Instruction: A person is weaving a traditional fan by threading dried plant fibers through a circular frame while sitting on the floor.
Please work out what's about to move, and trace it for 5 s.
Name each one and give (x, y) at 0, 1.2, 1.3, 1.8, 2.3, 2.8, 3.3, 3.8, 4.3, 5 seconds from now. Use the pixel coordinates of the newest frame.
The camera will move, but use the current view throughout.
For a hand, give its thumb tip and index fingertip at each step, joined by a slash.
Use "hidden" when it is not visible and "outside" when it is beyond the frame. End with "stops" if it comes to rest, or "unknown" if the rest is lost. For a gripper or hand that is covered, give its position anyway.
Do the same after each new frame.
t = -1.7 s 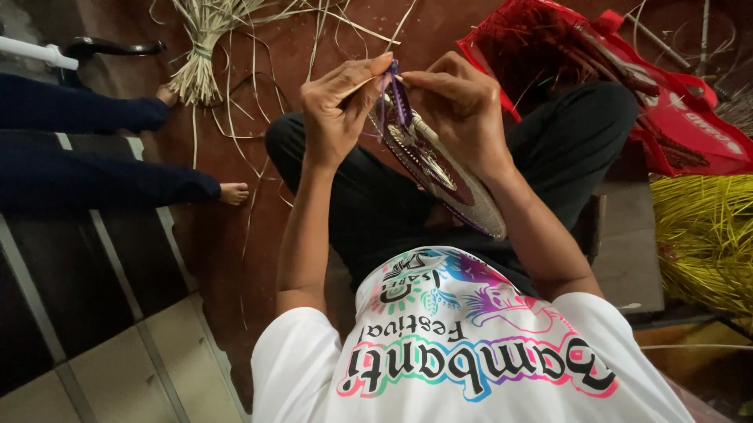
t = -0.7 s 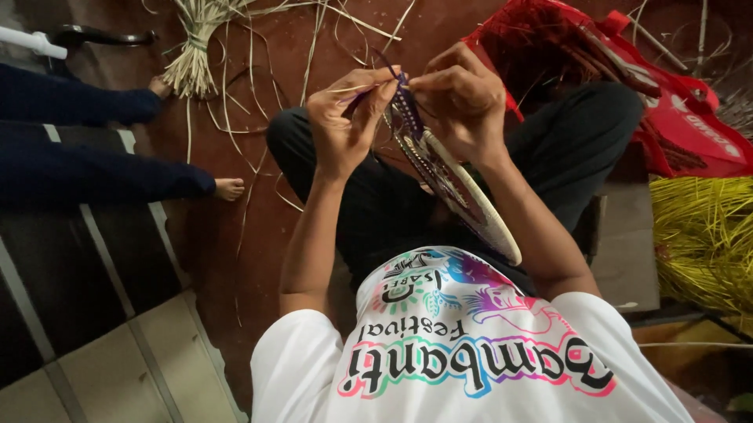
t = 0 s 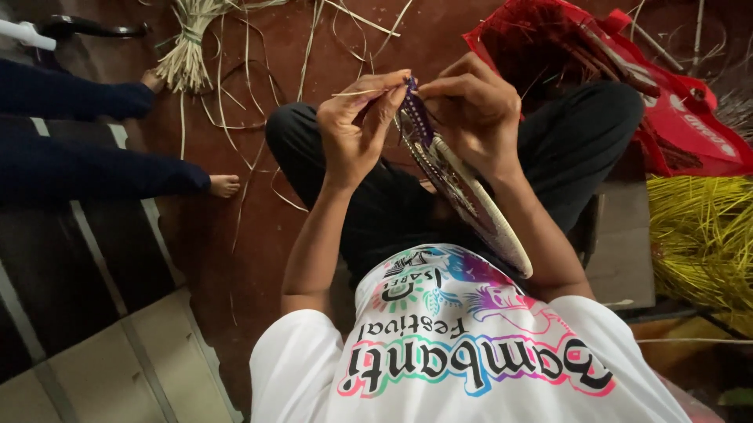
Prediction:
left hand: (404, 94)/(402, 78) (399, 76)/(405, 69) (396, 69)/(400, 69) (404, 92)/(393, 102) (406, 93)/(390, 99) (387, 76)/(384, 68) (389, 78)/(385, 73) (384, 77)/(373, 76) (388, 77)/(383, 71) (389, 82)/(385, 70)

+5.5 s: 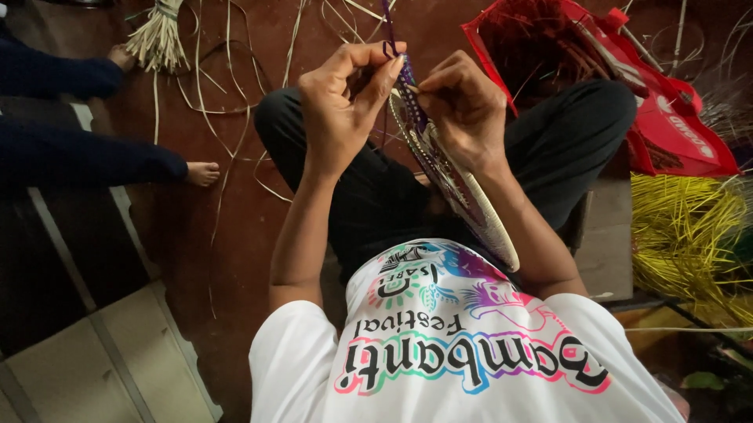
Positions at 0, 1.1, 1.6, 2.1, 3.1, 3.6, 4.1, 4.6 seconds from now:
left hand: (398, 67)/(397, 56) (405, 72)/(391, 73) (410, 77)/(398, 76) (407, 73)/(404, 60) (412, 71)/(405, 59) (417, 75)/(411, 68) (422, 82)/(414, 57) (423, 74)/(410, 59)
right hand: (418, 101)/(422, 96) (429, 94)/(425, 79) (430, 91)/(427, 82) (427, 93)/(428, 85) (427, 87)/(435, 87) (416, 95)/(436, 82) (439, 107)/(446, 107) (442, 117)/(432, 100)

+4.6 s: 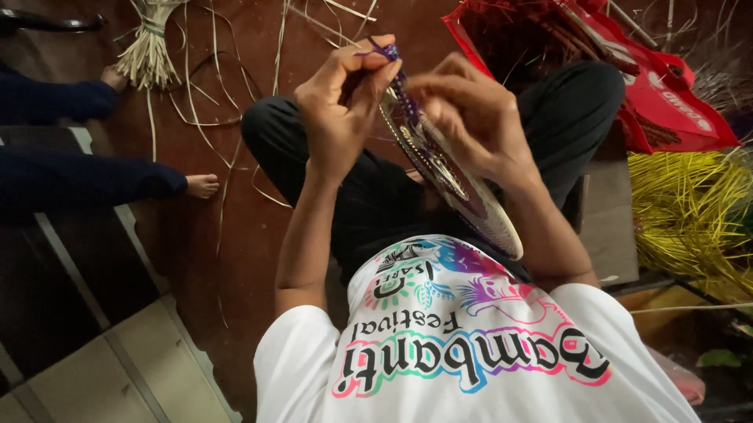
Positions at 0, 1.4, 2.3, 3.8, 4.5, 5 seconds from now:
left hand: (396, 71)/(382, 58) (394, 77)/(372, 79) (385, 78)/(365, 76) (384, 78)/(371, 73) (387, 82)/(375, 77) (389, 79)/(378, 80)
right hand: (418, 114)/(408, 97) (411, 99)/(405, 82) (405, 89)/(401, 80) (404, 87)/(403, 86) (404, 98)/(413, 95) (402, 99)/(412, 95)

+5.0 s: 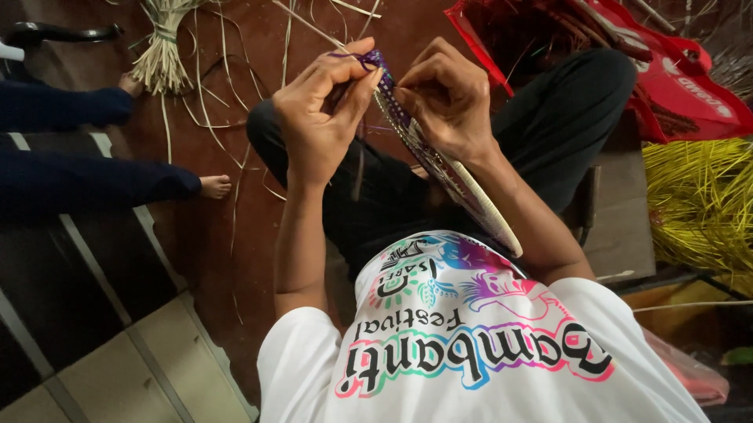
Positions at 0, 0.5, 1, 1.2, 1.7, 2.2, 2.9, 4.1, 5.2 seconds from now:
round woven fan with purple handle: (441, 167) (441, 166) (440, 166) (440, 166) (445, 167) (444, 168) (445, 166) (459, 170) (446, 169)
left hand: (377, 76)/(366, 78) (374, 76)/(364, 78) (380, 78)/(367, 82) (379, 78)/(368, 78) (387, 80)/(372, 82) (388, 80)/(380, 69) (387, 76)/(374, 74) (388, 68)/(383, 59) (377, 69)/(367, 70)
right hand: (393, 96)/(402, 91) (391, 97)/(400, 93) (393, 95)/(402, 92) (383, 98)/(399, 85) (395, 86)/(399, 84) (424, 119)/(424, 119) (412, 101)/(403, 84) (412, 86)/(412, 82) (407, 83)/(399, 81)

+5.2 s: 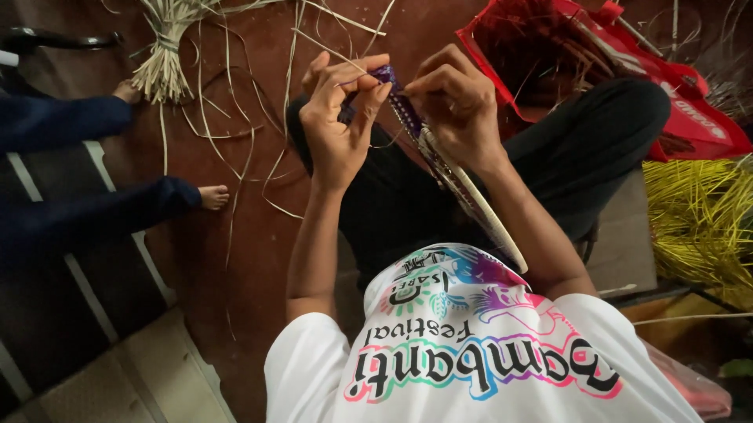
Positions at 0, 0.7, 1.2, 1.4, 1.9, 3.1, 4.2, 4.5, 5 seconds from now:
left hand: (390, 86)/(379, 87) (396, 88)/(386, 63) (393, 86)/(381, 73) (397, 91)/(386, 94) (406, 94)/(401, 100) (399, 89)/(391, 74) (402, 95)/(393, 104) (401, 96)/(389, 103) (406, 101)/(396, 107)
right hand: (415, 99)/(409, 98) (418, 107)/(416, 103) (408, 108)/(420, 104) (408, 110)/(417, 97) (412, 105)/(412, 94) (417, 109)/(412, 101) (408, 110)/(419, 101) (403, 112)/(417, 98) (413, 109)/(418, 105)

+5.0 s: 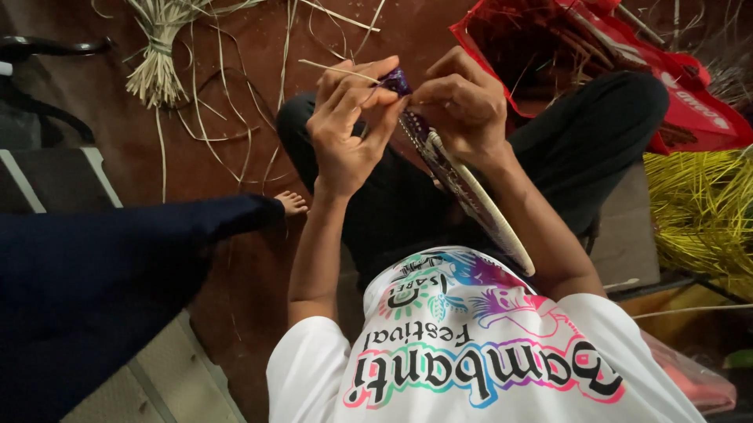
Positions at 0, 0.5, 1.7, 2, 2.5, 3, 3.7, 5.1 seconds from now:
round woven fan with purple handle: (459, 186) (470, 175) (483, 166) stops
left hand: (404, 100)/(393, 106) (427, 81)/(373, 20) (451, 68)/(459, 52) (448, 70)/(454, 50) (443, 65)/(422, 64) (452, 113)/(442, 119) (440, 73)/(438, 68) (445, 70)/(436, 65)
right hand: (412, 107)/(417, 103) (468, 97)/(461, 84) (473, 90)/(470, 72) (469, 88)/(464, 71) (451, 87)/(458, 77) (446, 93)/(453, 81) (458, 97)/(461, 85) (459, 103)/(474, 100)

